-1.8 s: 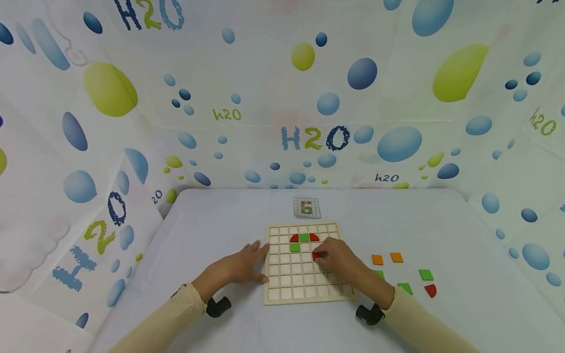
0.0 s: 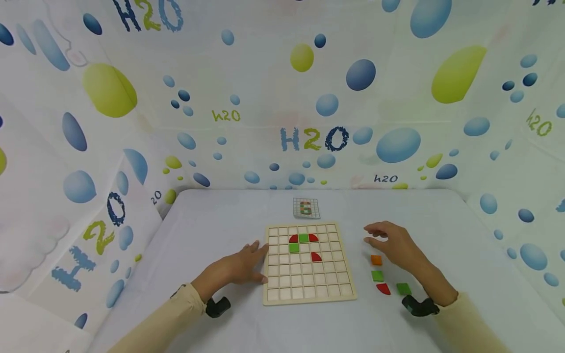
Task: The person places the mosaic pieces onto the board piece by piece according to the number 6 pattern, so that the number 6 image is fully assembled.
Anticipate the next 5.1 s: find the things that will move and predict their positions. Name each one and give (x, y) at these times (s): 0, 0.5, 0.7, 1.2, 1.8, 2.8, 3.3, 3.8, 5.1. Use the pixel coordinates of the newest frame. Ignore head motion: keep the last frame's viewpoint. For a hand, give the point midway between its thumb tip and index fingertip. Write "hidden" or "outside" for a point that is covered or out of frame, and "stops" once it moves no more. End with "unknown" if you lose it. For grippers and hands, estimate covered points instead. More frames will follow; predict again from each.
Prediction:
orange square mosaic piece: (395, 258) (395, 258) (395, 258) (395, 258) (396, 258) (395, 258) (390, 255) (375, 251) (325, 265)
right hand: (359, 236) (391, 245) (393, 252) (388, 258) (388, 259) (388, 259) (382, 257) (368, 252) (317, 266)

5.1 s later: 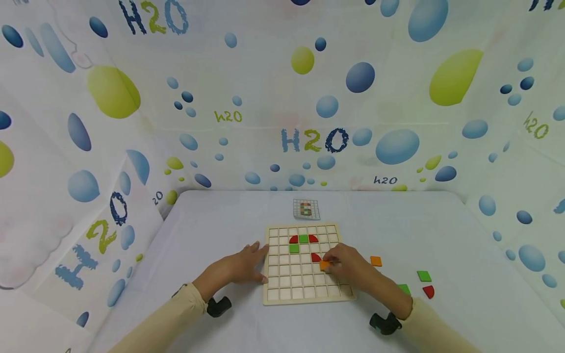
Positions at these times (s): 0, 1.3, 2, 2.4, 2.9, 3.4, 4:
right hand: (317, 267) (310, 270) (309, 270) (310, 265) (341, 244) (366, 249) (371, 260)

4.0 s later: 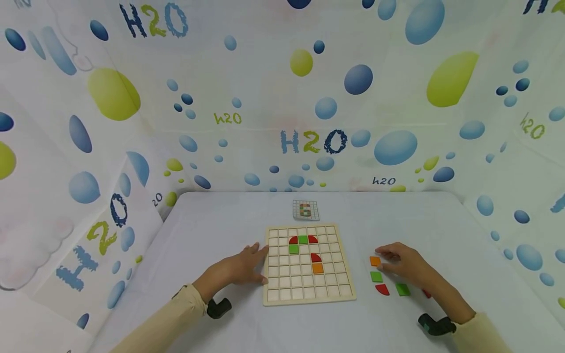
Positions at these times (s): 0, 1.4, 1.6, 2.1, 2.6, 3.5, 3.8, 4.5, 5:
orange square mosaic piece: (375, 261) (374, 260) (372, 259) (356, 251) (331, 253) (310, 258) (308, 258) stops
right hand: (370, 260) (368, 263) (366, 261) (350, 253) (325, 254) (302, 260) stops

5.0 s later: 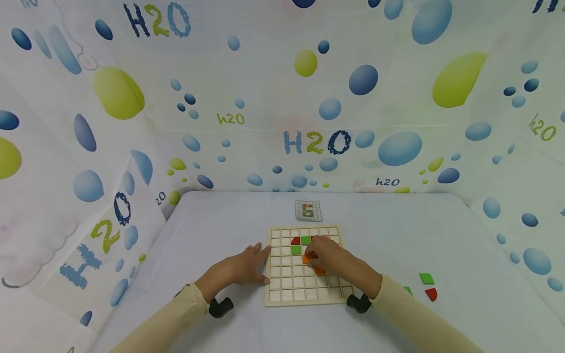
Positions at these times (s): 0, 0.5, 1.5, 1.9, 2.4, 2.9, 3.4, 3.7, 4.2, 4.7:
right hand: (300, 263) (301, 259) (362, 239) (399, 252) (413, 271) (414, 275) stops

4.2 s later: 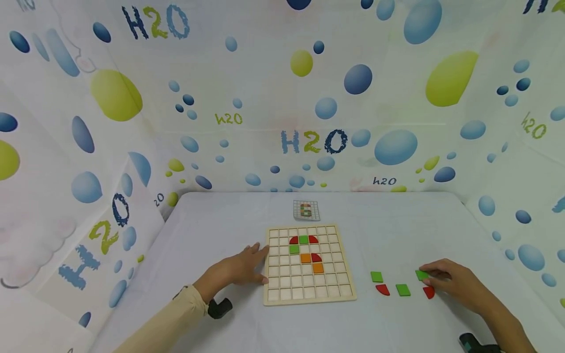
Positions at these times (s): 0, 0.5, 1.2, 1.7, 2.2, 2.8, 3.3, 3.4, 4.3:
green square mosaic piece: (422, 275) (420, 272) (385, 249) (359, 239) (335, 240) (308, 251) (299, 257) (298, 258) (293, 258)
right hand: (415, 277) (412, 274) (379, 252) (352, 241) (328, 242) (300, 254) (291, 261) (291, 261) (286, 263)

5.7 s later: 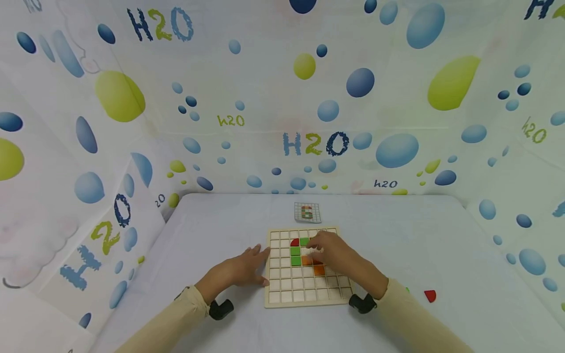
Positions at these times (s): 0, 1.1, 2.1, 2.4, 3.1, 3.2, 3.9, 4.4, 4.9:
red quarter-circle mosaic piece: (431, 295) (431, 295) (431, 295) (431, 295) (431, 293) (432, 293) (431, 294) (429, 290) (409, 276)
right hand: (300, 253) (381, 256) (415, 282) (423, 288) (421, 294) (421, 294) (421, 294) (419, 291) (401, 278)

